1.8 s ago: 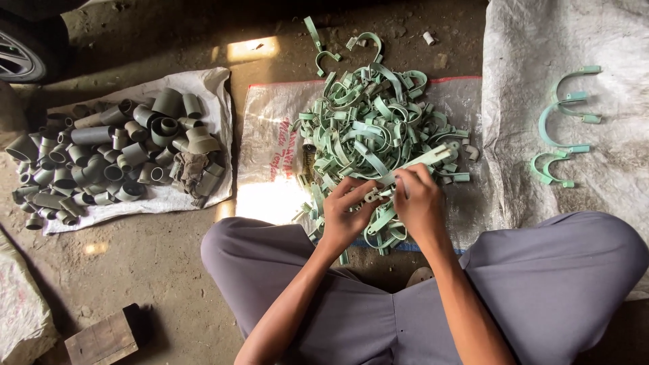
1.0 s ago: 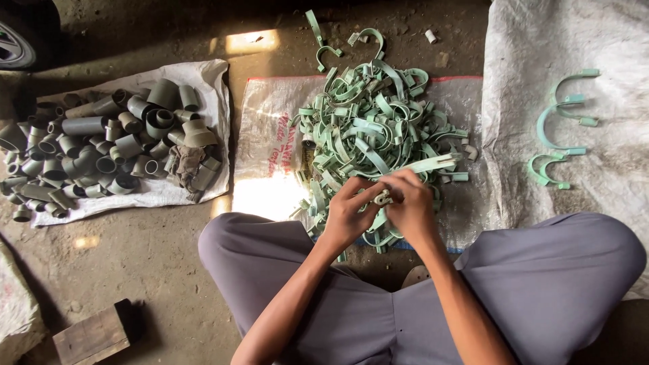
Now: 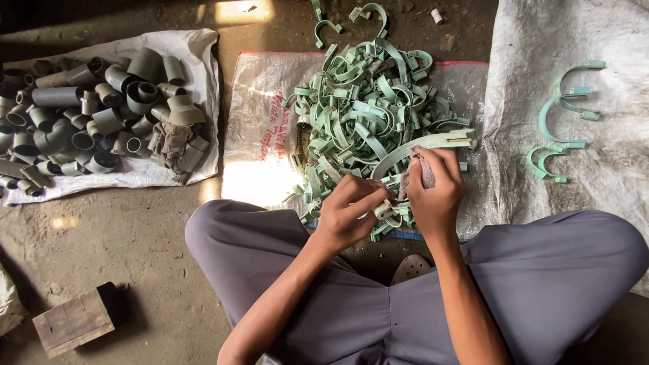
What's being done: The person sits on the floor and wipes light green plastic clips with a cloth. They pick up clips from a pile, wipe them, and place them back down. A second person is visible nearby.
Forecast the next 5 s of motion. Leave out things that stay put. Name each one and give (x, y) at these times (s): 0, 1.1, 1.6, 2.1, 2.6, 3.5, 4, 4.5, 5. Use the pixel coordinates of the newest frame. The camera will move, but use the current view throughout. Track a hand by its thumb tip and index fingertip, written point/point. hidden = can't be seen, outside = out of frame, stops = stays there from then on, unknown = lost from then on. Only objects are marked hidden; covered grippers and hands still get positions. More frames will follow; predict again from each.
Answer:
light green curved plastic clip: (412, 148) (409, 152) (416, 154) (413, 159) (410, 165) (438, 185) (447, 193) (443, 184) (460, 189)
small pinkish-brown cloth: (420, 175) (411, 175) (419, 174) (417, 204) (409, 203) (395, 196) (412, 203) (415, 209) (415, 204)
left hand: (372, 198)/(390, 198) (378, 193)/(396, 190) (379, 195)/(394, 192) (353, 169)/(337, 144) (350, 174)/(339, 161) (390, 204)/(381, 187) (392, 206)/(386, 187) (393, 203)/(390, 187) (397, 202)/(389, 180)
right hand: (419, 159)/(416, 152) (406, 166)/(404, 161) (415, 163)/(411, 156) (408, 184)/(411, 172) (402, 183)/(403, 175) (399, 186)/(390, 188) (391, 189)/(390, 187) (401, 189)/(403, 195) (403, 180)/(405, 184)

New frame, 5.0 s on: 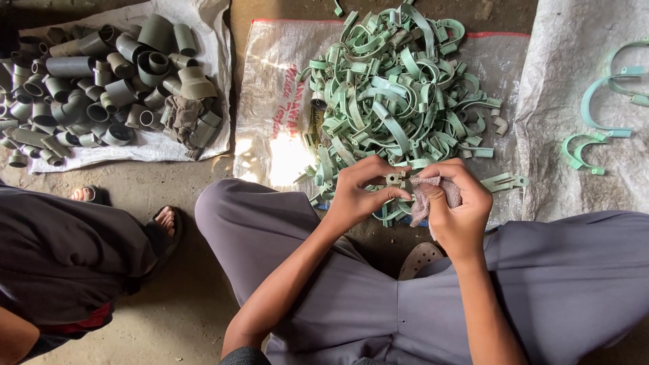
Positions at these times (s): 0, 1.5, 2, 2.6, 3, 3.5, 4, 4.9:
light green curved plastic clip: (487, 185) (467, 181) (409, 174) (398, 187) (396, 181) (392, 174) (396, 170) (392, 148)
small pinkish-brown cloth: (433, 199) (425, 200) (434, 201) (421, 208) (429, 205) (421, 199) (431, 196) (472, 167)
left hand: (414, 194)/(407, 170) (409, 195)/(404, 173) (402, 192)/(397, 173) (407, 203)/(403, 181) (401, 192)/(397, 170) (395, 185)/(387, 147) (394, 185)/(396, 161) (392, 162)/(384, 139)
right hand: (422, 172)/(423, 177) (413, 177)/(410, 177) (426, 181)/(430, 179) (404, 190)/(405, 193) (424, 182)/(427, 178) (415, 181)/(419, 174) (436, 180)/(445, 169) (484, 125)/(499, 106)

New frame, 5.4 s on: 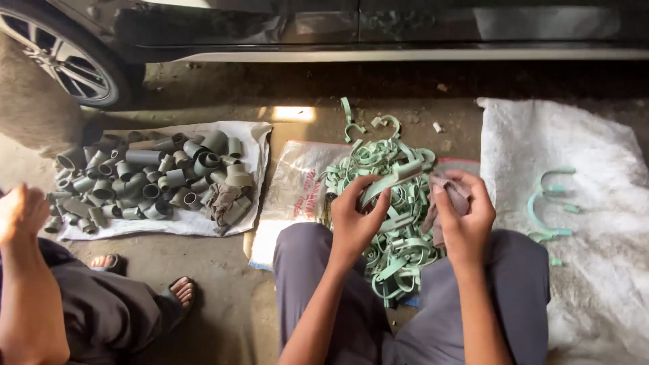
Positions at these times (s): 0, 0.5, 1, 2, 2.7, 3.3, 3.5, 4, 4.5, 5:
light green curved plastic clip: (387, 181) (389, 206) (402, 210) (396, 211) (399, 206) (398, 216) (395, 219) (390, 218) (392, 217) (406, 222)
small pinkish-brown cloth: (447, 204) (433, 215) (448, 219) (423, 223) (455, 221) (456, 221) (447, 221) (441, 228) (448, 225) (475, 227)
left hand: (385, 191)/(381, 181) (391, 213)/(385, 201) (408, 217)/(402, 206) (401, 217)/(394, 211) (399, 212)/(398, 207) (401, 222)/(396, 213) (401, 224)/(394, 214) (401, 224)/(393, 214) (400, 223)/(396, 214) (406, 232)/(400, 220)
right hand: (434, 188)/(446, 175) (424, 198)/(418, 198) (450, 208)/(441, 207) (415, 213)/(412, 213) (449, 203)/(456, 195) (447, 207)/(444, 205) (439, 213)/(436, 208) (430, 218)/(427, 214) (434, 215)/(451, 202) (466, 210)/(466, 212)

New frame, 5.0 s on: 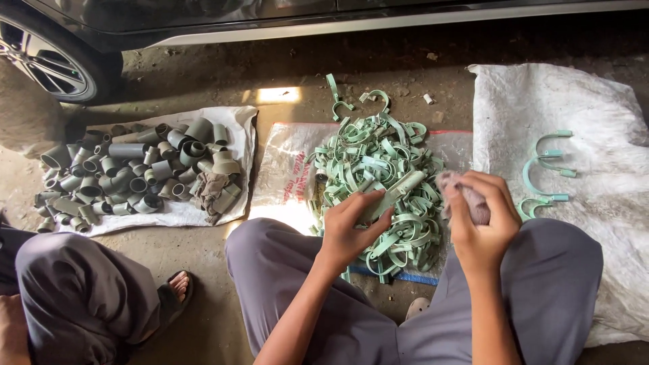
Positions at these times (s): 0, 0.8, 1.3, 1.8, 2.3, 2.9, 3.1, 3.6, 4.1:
light green curved plastic clip: (390, 198) (405, 190) (404, 197) (396, 200) (398, 197) (400, 202) (401, 199) (404, 198) (397, 201)
small pinkish-brown cloth: (467, 198) (437, 195) (422, 208) (422, 203) (425, 202) (424, 205) (419, 196) (419, 190) (414, 196)
left hand: (390, 208)/(383, 196) (386, 203)/(390, 201) (383, 206)/(394, 209) (378, 206)/(389, 210) (376, 209)/(388, 210) (384, 213)/(391, 212) stops
right hand: (456, 179)/(457, 182) (432, 186)/(425, 189) (411, 197)/(406, 193) (412, 199)/(411, 193) (412, 200)/(411, 192) (414, 199)/(408, 197) (414, 193)/(412, 194) (428, 193)/(417, 189) (424, 196)/(407, 198)

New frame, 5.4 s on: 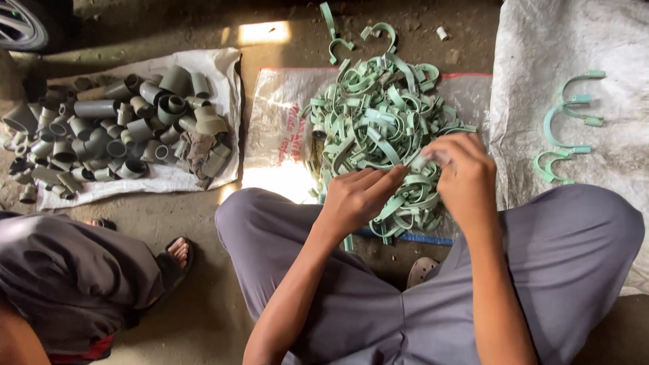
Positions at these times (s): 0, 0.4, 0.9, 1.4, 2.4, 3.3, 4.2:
light green curved plastic clip: (412, 162) (399, 170) (396, 175) (396, 176) (392, 174) (390, 174) (398, 164)
small pinkish-brown cloth: (439, 158) (440, 158) (445, 166) (431, 175) (426, 182) (426, 184) (474, 171)
left hand: (393, 177)/(401, 172) (400, 181)/(401, 165) (408, 182)/(400, 166) (408, 178)/(400, 166) (402, 180)/(391, 166) (397, 179)/(388, 163) (397, 172)/(393, 162)
right hand: (443, 153)/(424, 158) (443, 147)/(424, 153) (448, 145)/(430, 151) (438, 154)/(420, 156) (446, 172)/(422, 167) (419, 174)/(420, 170) (466, 149)/(473, 146)

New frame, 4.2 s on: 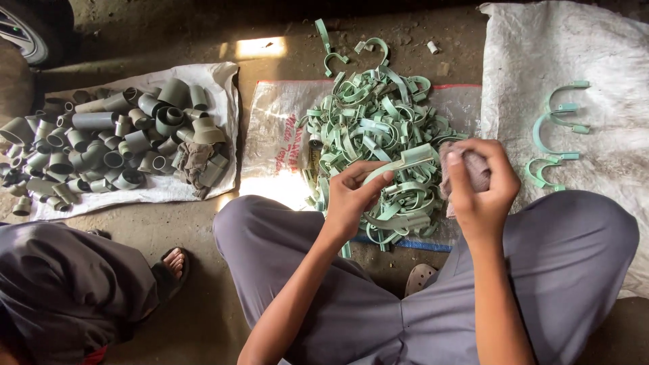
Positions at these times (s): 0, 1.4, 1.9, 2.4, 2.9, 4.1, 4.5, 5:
light green curved plastic clip: (390, 167) (409, 161) (419, 172) (420, 178) (413, 176) (412, 174) (415, 175) (408, 186)
small pinkish-brown cloth: (463, 172) (453, 171) (441, 178) (431, 185) (421, 191) (439, 189) (442, 185) (472, 183)
left hand: (390, 175)/(386, 166) (382, 179)/(398, 172) (400, 187)/(410, 183) (400, 192)/(414, 189) (388, 194)/(403, 185) (394, 193)/(404, 186) (396, 192)/(410, 185) (405, 192)/(407, 182)
right hand: (455, 151)/(461, 148) (437, 158)/(434, 160) (453, 163)/(435, 164) (442, 173)/(425, 180) (431, 185)/(413, 193) (424, 178)/(417, 176) (429, 172)/(421, 173) (463, 161)/(463, 157)

